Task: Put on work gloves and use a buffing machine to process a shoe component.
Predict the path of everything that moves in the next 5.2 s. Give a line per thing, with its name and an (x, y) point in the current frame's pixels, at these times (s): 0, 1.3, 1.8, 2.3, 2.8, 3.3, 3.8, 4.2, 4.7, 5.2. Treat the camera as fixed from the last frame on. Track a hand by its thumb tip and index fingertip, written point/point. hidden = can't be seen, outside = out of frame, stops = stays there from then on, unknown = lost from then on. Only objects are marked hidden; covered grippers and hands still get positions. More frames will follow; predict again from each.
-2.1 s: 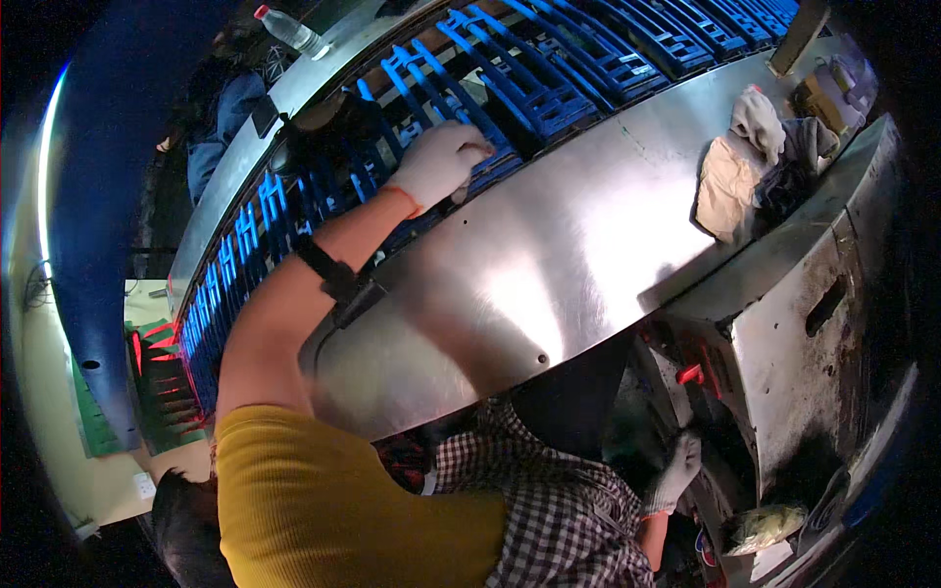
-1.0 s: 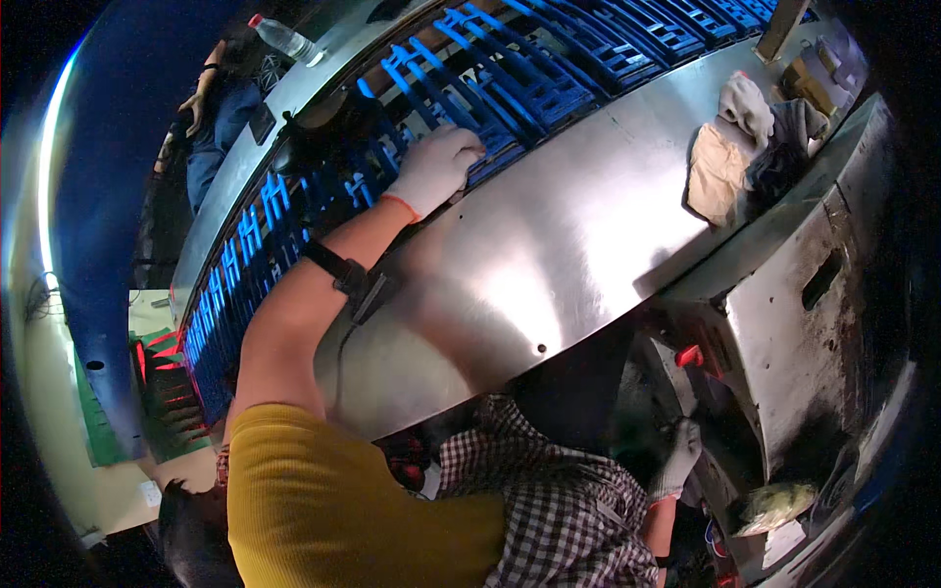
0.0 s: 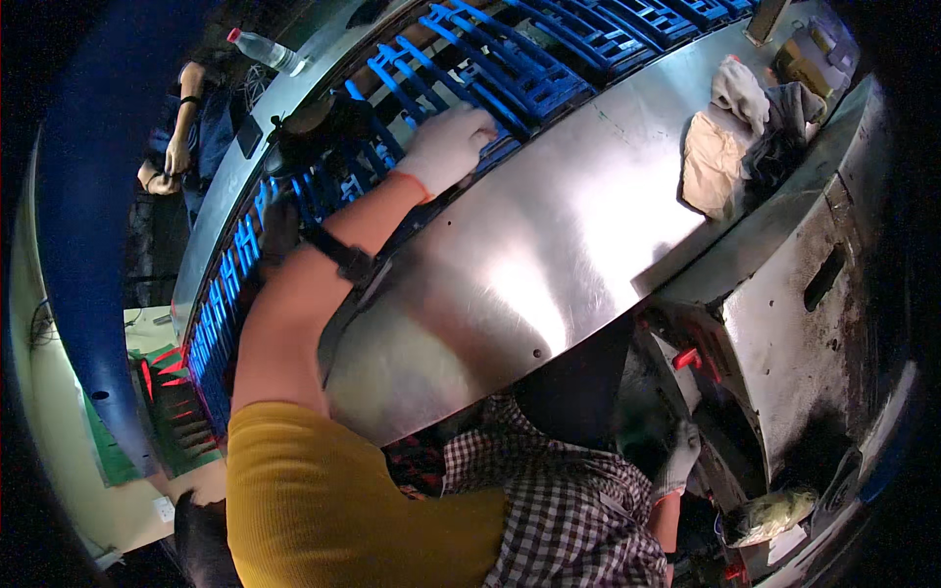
small stained rag: (476, 157) (453, 164) (478, 131) (521, 132) (441, 161) (455, 178) (463, 155) (427, 208) (460, 184) (440, 198)
left hand: (486, 130)/(488, 130) (471, 133)/(468, 141) (492, 98)/(493, 102) (528, 123)/(529, 119) (459, 144)/(458, 147) (462, 161)/(458, 165) (467, 152)/(463, 155) (425, 197)/(427, 196) (459, 171)/(464, 171) (432, 177)/(439, 180)

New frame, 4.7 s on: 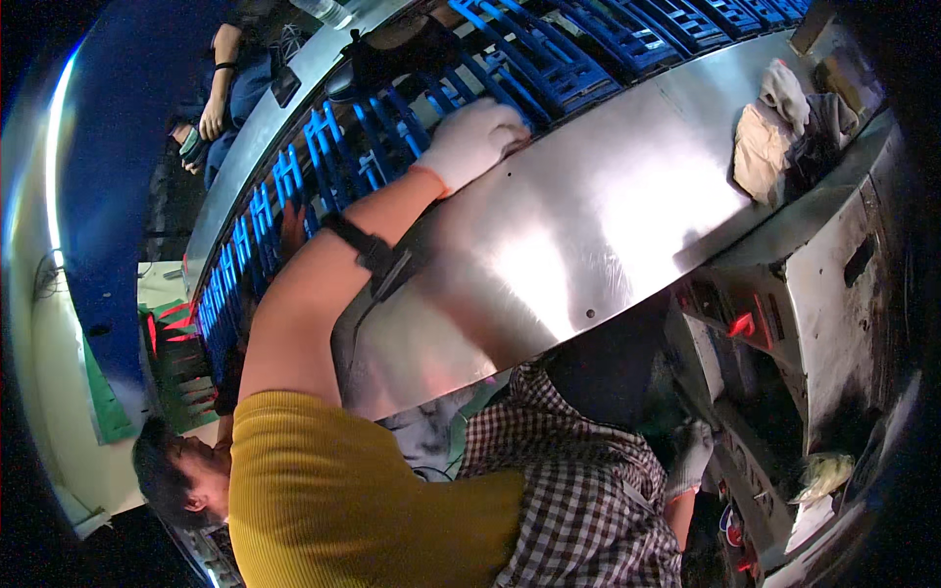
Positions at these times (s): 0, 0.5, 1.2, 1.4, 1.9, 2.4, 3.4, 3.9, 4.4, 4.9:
small stained rag: (512, 146) (489, 157) (469, 99) (478, 75) hidden hidden (501, 50) (421, 101) (423, 91) (420, 85)
left hand: (513, 131)/(516, 133) (484, 135)/(490, 140) (458, 76)/(462, 80) (473, 58)/(471, 56) (492, 42)/(488, 44) (459, 76)/(465, 79) (498, 47)/(496, 45) (415, 79)/(424, 72) (420, 88)/(418, 89) (420, 80)/(412, 79)
right hand: (696, 420)/(690, 422) (700, 426)/(694, 433) (692, 431)/(690, 431) (685, 430)/(683, 430) (678, 430)/(676, 431) (678, 431)/(678, 429) (671, 426)/(666, 435) (680, 427)/(676, 434) (681, 431)/(678, 431) (675, 441)/(671, 446)

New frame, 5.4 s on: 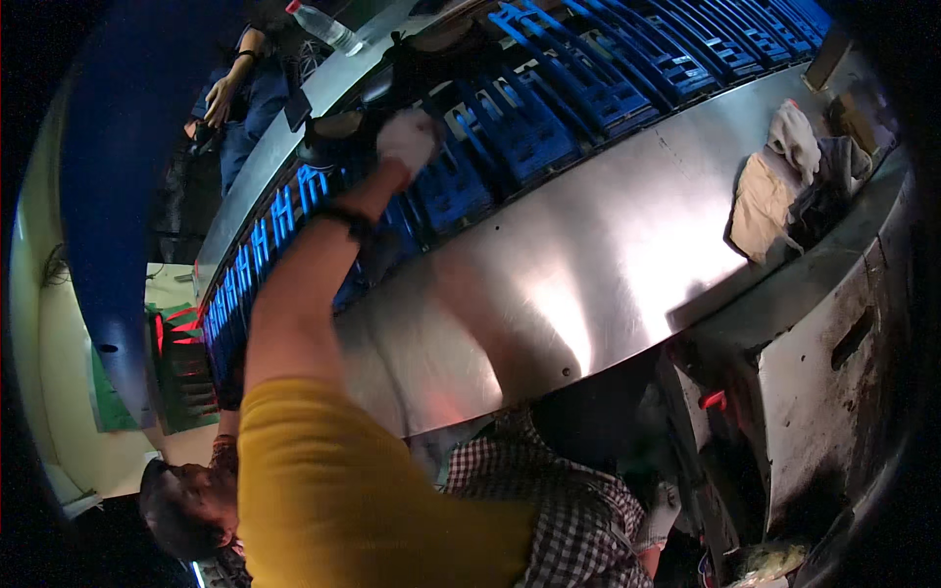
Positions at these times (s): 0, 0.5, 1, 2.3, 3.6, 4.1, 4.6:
black shoe: (434, 57) (434, 57) (434, 57) (434, 57) (434, 57) (477, 37) (550, 74)
left hand: (431, 131)/(432, 129) (418, 86)/(412, 89) (428, 80)/(425, 83) (572, 142)/(573, 154) (533, 35)/(543, 53) (477, 33)/(469, 18) (499, 45)/(536, 45)

